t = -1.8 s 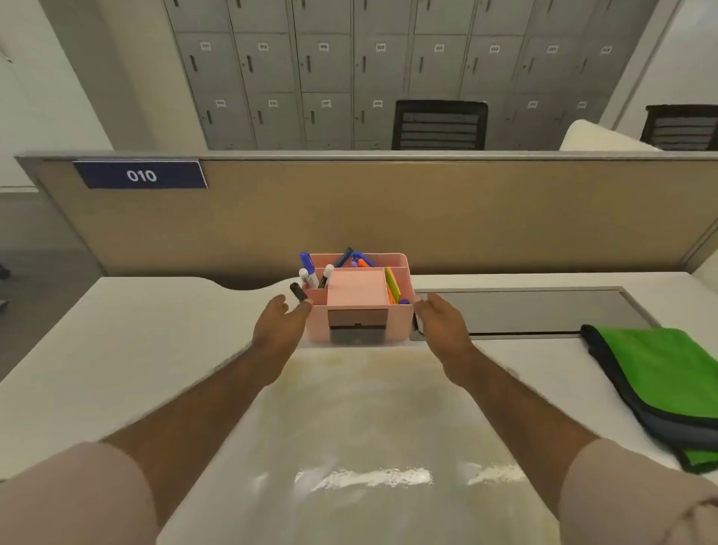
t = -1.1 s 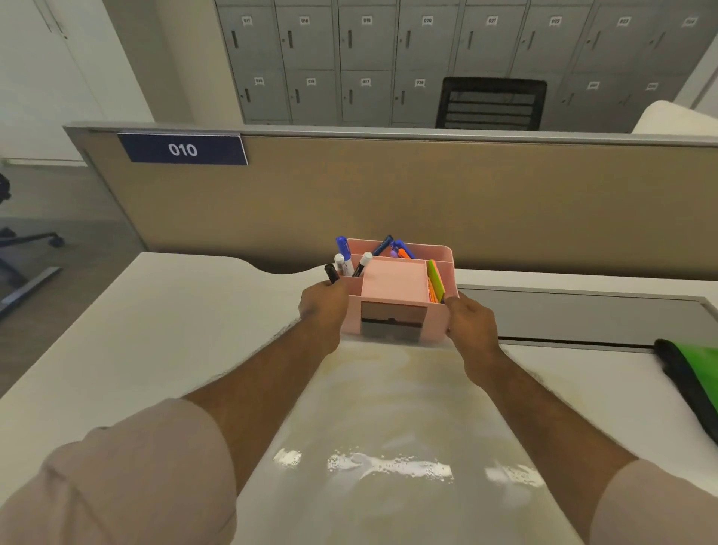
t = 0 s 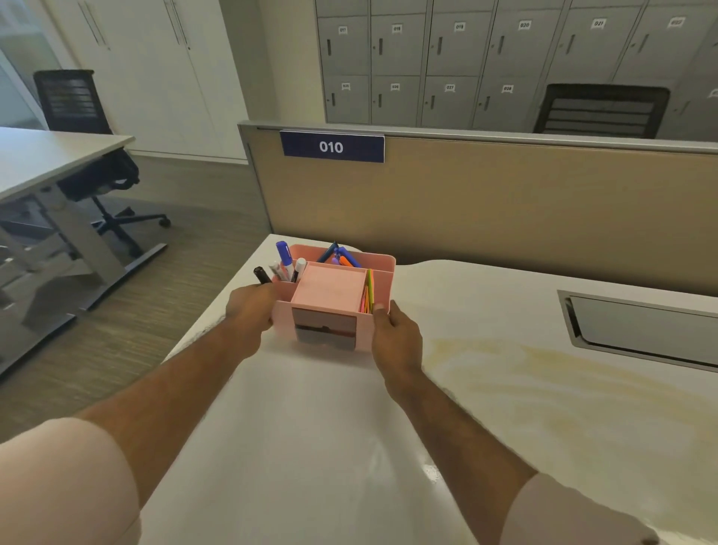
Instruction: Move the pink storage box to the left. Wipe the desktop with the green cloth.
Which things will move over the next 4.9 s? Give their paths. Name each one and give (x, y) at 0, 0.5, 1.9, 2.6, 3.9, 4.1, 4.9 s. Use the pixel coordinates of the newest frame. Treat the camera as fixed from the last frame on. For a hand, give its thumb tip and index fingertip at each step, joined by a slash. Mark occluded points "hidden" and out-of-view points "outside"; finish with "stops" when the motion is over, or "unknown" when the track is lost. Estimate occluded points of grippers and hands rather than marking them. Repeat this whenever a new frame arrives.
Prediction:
green cloth with dark trim: outside outside outside outside (557, 357) (495, 351) (455, 369)
left hand: (284, 297)/(283, 292) (271, 304)/(249, 300) outside/(690, 343) outside (637, 356)/(620, 317) (545, 348)/(531, 311) (369, 392)/(362, 364)
right hand: (378, 300)/(376, 296) (369, 313)/(387, 304) outside outside outside/(717, 347) (634, 368)/(615, 333) (431, 349)/(443, 315)

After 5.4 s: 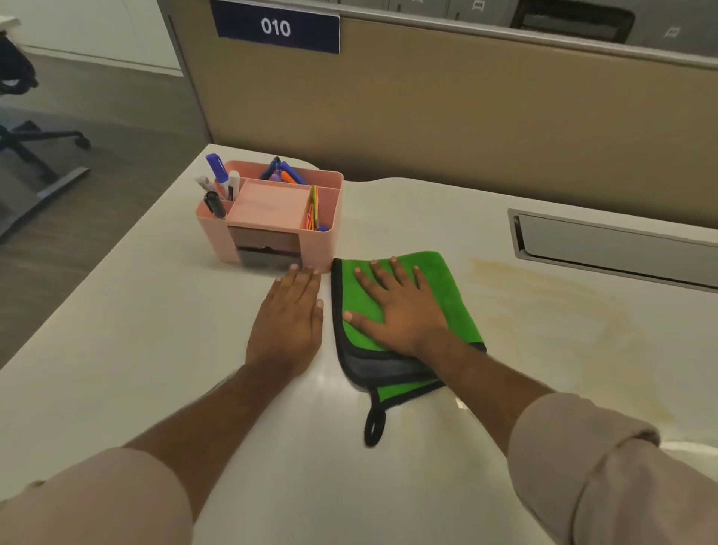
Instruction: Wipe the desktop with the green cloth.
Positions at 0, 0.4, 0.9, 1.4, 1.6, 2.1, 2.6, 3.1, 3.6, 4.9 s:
green cloth with dark trim: (402, 324) (402, 419) (446, 516) (463, 405) (460, 350) (468, 284) (486, 348) (507, 529) (534, 474) (612, 355)
left hand: (317, 300)/(312, 269) (309, 352)/(308, 317) (355, 324)/(354, 288) (356, 305)/(353, 276) (364, 306)/(358, 272) (363, 307)/(357, 273) (364, 307)/(356, 274) (368, 317)/(360, 281) (376, 319)/(365, 281) (376, 317)/(364, 278)
right hand: (348, 310)/(358, 267) (336, 405)/(344, 337) (365, 507)/(366, 413) (405, 368)/(408, 321) (408, 321)/(414, 284) (422, 262)/(443, 231) (442, 317)/(465, 278) (441, 484)/(463, 401) (467, 442)/(478, 366) (569, 321)/(593, 294)

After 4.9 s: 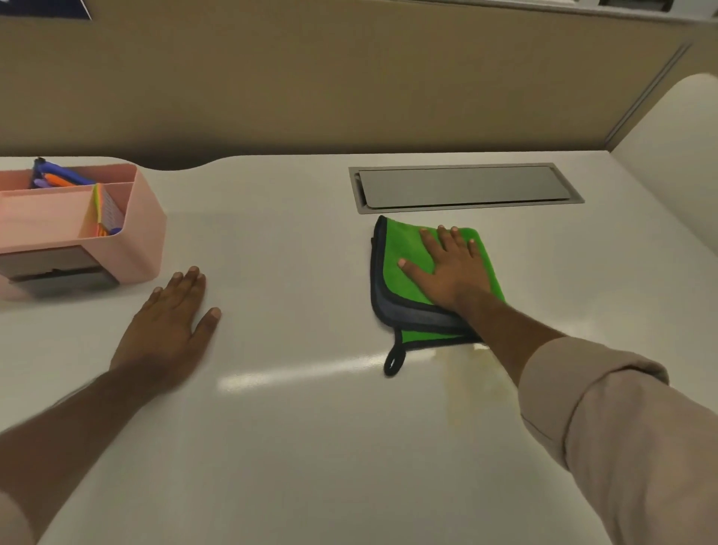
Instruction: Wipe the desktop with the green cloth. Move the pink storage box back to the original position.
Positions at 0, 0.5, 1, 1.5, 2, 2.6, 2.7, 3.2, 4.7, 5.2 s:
green cloth with dark trim: (433, 282) (458, 385) (491, 341) (549, 351) (500, 449) (314, 484) (282, 484) (258, 409) (336, 341) (336, 341)
left hand: (212, 311)/(197, 273) (301, 299)/(280, 262) (297, 303)/(272, 266) (295, 301)/(271, 267) (272, 308)/(250, 270) (174, 339)/(155, 296) (166, 336)/(149, 295) (158, 332)/(144, 295) outside outside
right hand: (404, 262)/(426, 231) (426, 355)/(445, 303) (465, 321)/(469, 274) (519, 326)/(536, 287) (451, 417)/(476, 355) (252, 460)/(294, 373) (225, 461)/(270, 373) (206, 384)/(242, 317) (119, 241)/(164, 215) (116, 213)/(133, 203)

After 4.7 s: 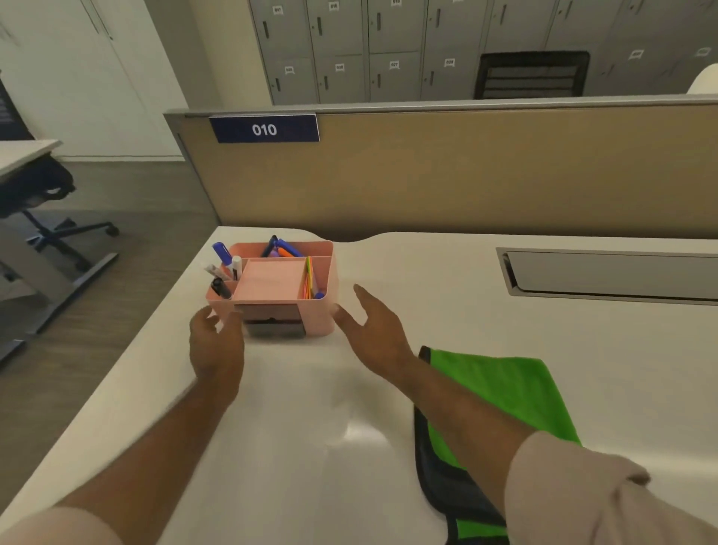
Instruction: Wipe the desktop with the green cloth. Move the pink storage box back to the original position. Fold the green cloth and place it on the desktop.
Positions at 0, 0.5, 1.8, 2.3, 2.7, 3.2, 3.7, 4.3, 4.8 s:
pink storage box: (274, 290) (277, 291) (455, 254) stops
green cloth with dark trim: (494, 433) (494, 433) (494, 433) (494, 433) (491, 439) (498, 448) (568, 425) outside outside
left hand: (235, 309)/(214, 309) (234, 295)/(227, 294) (421, 249)/(413, 248) (430, 289)/(397, 281) (451, 398)/(407, 377) (461, 435)/(442, 432) (522, 399)/(509, 415) outside/(698, 372) outside
right hand: (330, 306)/(352, 285) (322, 281)/(329, 273) (514, 250)/(507, 248) (520, 283)/(524, 274) (537, 404)/(545, 378) (570, 460)/(558, 434) (652, 419)/(641, 416) outside outside

